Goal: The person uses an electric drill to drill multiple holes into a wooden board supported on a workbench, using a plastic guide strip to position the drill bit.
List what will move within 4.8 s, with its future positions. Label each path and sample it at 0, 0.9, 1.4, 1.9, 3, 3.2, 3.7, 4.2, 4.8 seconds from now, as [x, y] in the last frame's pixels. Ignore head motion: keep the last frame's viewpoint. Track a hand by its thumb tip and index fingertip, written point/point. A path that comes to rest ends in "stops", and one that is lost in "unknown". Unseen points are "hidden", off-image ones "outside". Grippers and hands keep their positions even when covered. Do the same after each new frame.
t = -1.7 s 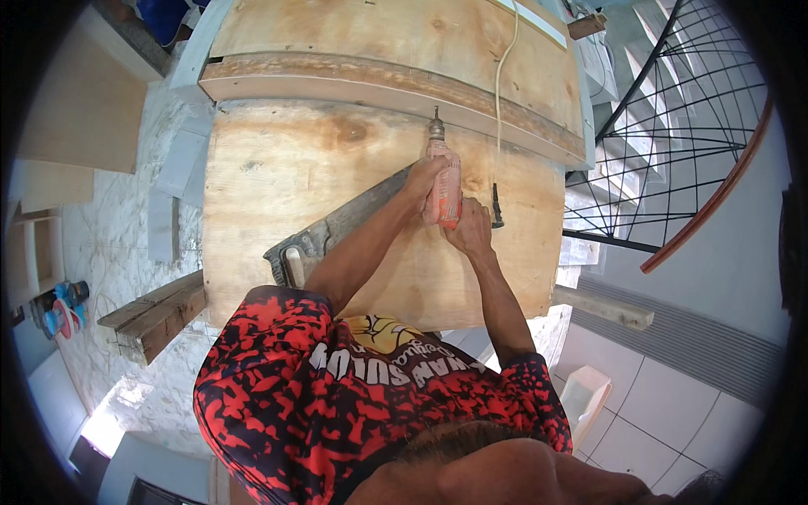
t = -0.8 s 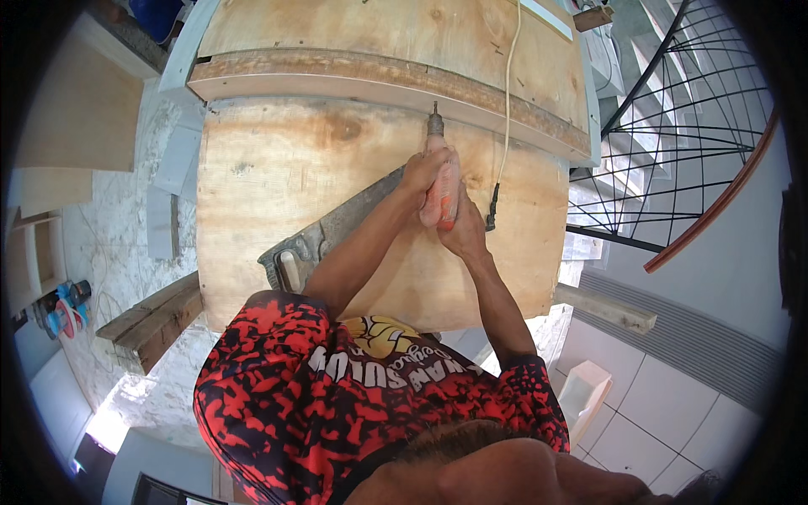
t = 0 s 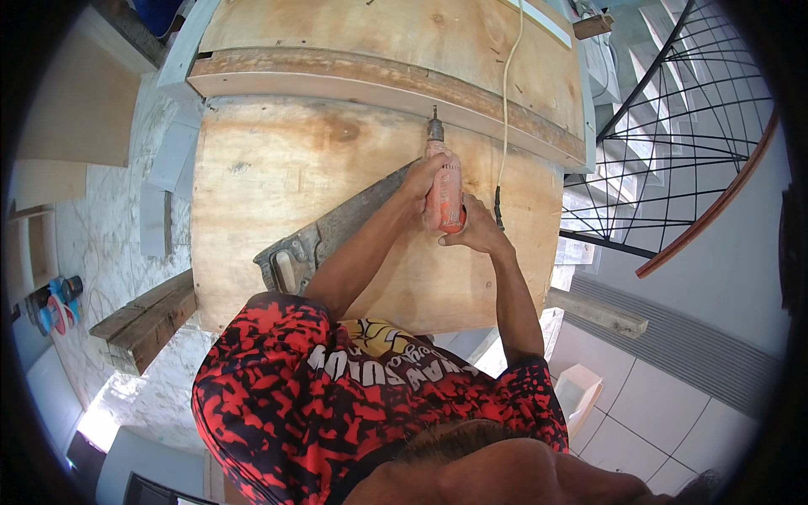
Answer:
orange corded electric drill: [444, 188] [439, 193] [439, 197] [379, 222] [248, 157] [250, 157] [253, 158] [252, 158] [238, 156]
left hand: [448, 156]/[453, 166] [443, 163]/[447, 170] [442, 171]/[448, 176] [365, 188]/[385, 194] [230, 121]/[258, 121] [232, 121]/[259, 120] [235, 122]/[261, 123] [235, 119]/[261, 120] [225, 172]/[226, 151]
right hand: [444, 238]/[455, 199] [442, 231]/[452, 214] [443, 239]/[455, 212] [402, 251]/[407, 205] [264, 208]/[268, 145] [265, 207]/[269, 145] [271, 207]/[271, 148] [267, 206]/[268, 148] [252, 213]/[267, 170]

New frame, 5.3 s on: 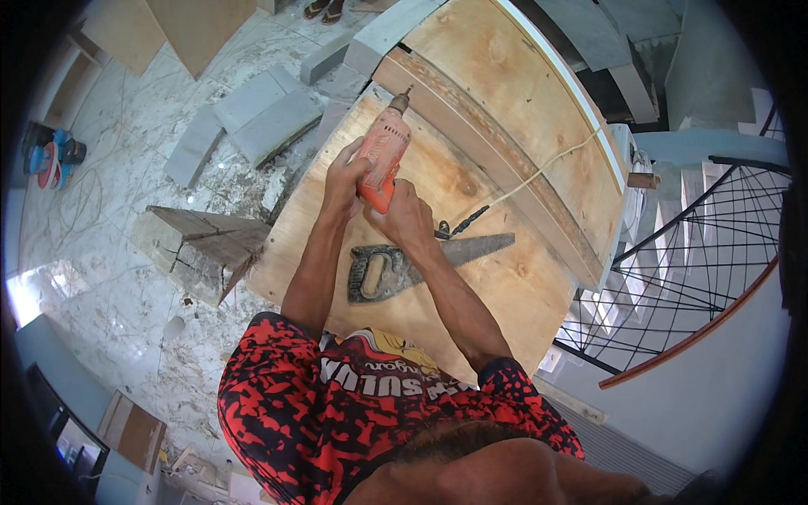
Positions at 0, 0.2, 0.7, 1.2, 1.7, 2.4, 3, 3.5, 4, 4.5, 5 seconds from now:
orange corded electric drill: [383, 154] [382, 162] [430, 228] [492, 259] [593, 298] [558, 318] [558, 315] [558, 314] [559, 315] stops
left hand: [370, 161]/[366, 140] [370, 171]/[367, 149] [390, 139]/[382, 134] [399, 87]/[388, 83] [348, 158]/[330, 163] [486, 162]/[517, 145] [491, 166]/[516, 143] unknown
right hand: [373, 210]/[397, 190] [379, 217]/[400, 188] [444, 278]/[453, 239] [497, 315]/[518, 286] [572, 325]/[570, 313] [553, 333]/[552, 322] [553, 329]/[552, 318] [554, 327]/[555, 315] [554, 327]/[554, 318] [555, 326]/[556, 316] [566, 325]/[565, 316]

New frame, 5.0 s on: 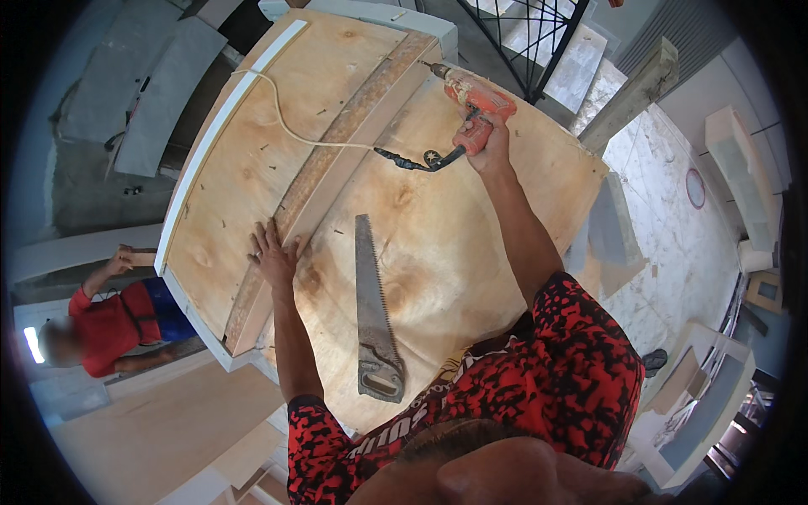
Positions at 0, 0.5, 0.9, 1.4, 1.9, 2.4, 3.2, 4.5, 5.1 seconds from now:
orange corded electric drill: [478, 98] [479, 104] [483, 105] [486, 108] [459, 157] [439, 186] [439, 186] [459, 143] [467, 110]
right hand: [486, 109]/[475, 106] [489, 117]/[479, 111] [493, 119]/[482, 115] [501, 123]/[485, 116] [464, 183]/[449, 172] [423, 222]/[416, 225] [402, 154]/[399, 150] [458, 153]/[471, 147] [464, 124]/[479, 115]

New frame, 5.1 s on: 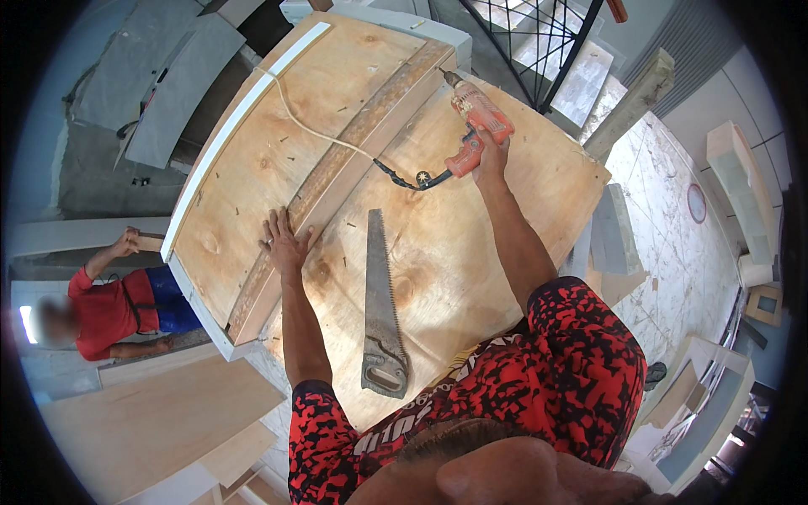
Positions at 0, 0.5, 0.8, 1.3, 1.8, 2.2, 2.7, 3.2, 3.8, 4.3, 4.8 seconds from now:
orange corded electric drill: [481, 115] [481, 115] [481, 115] [474, 121] [484, 112] [490, 106] [489, 113] [490, 110] [495, 116] [471, 160] [438, 203]
right hand: [478, 128]/[491, 121] [476, 130]/[491, 123] [477, 129]/[490, 122] [475, 133]/[473, 128] [483, 127]/[482, 122] [494, 122]/[492, 115] [499, 129]/[491, 124] [496, 130]/[490, 124] [503, 134]/[495, 130] [479, 179]/[471, 171] [441, 218]/[445, 202]

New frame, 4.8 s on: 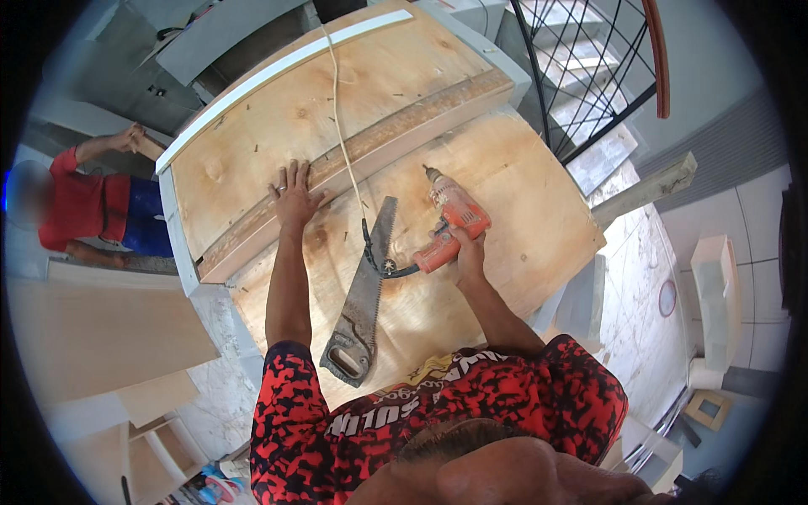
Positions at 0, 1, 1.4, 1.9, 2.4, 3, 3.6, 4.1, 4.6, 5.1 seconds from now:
orange corded electric drill: [457, 211] [356, 266] [339, 296] [339, 296] [368, 273] [494, 264] [534, 287] [536, 305] [554, 326] [587, 269]
left hand: [324, 195]/[305, 163] [303, 287]/[304, 273] [265, 294]/[272, 275] [258, 292]/[267, 270] [288, 275]/[300, 255] [389, 263]/[412, 237] [315, 69]/[327, 62] [257, 290]/[266, 278] [436, 324]/[429, 286] [577, 340]/[567, 296]
right hand: [454, 226]/[460, 213] [358, 284]/[349, 284] [448, 151]/[448, 145] [425, 159]/[422, 152] [411, 247]/[383, 252] [522, 256]/[499, 238] [553, 299]/[533, 275] [550, 312]/[540, 294] [565, 335]/[565, 308] [587, 294]/[602, 278]

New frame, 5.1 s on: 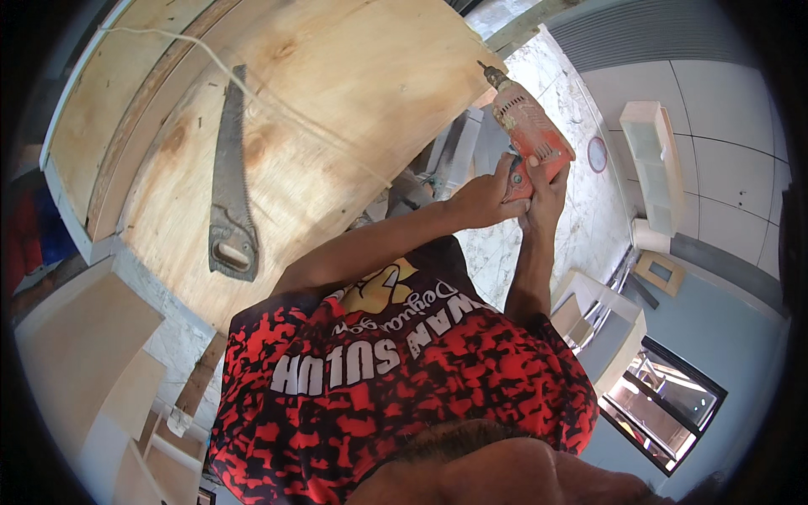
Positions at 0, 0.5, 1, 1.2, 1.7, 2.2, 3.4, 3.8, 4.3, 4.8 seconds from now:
orange corded electric drill: [530, 130] [551, 92] [543, 97] [542, 98] [542, 88] [541, 87] [529, 111] [528, 123] [524, 134] [527, 133]
left hand: [527, 213]/[507, 162] [547, 93]/[533, 85] [540, 104]/[517, 83] [539, 104]/[516, 86] [568, 85]/[562, 79] [582, 87]/[574, 85] [566, 136]/[563, 126] [510, 92]/[511, 80] [485, 81]/[490, 78] [486, 77]/[494, 76]
right hand: [534, 158]/[548, 141] [556, 105]/[564, 93] [547, 108]/[556, 97] [545, 110]/[556, 98] [544, 105]/[555, 89] [557, 110]/[564, 95] [533, 142]/[543, 133] [520, 150]/[543, 133] [519, 161]/[542, 146] [523, 158]/[545, 146]

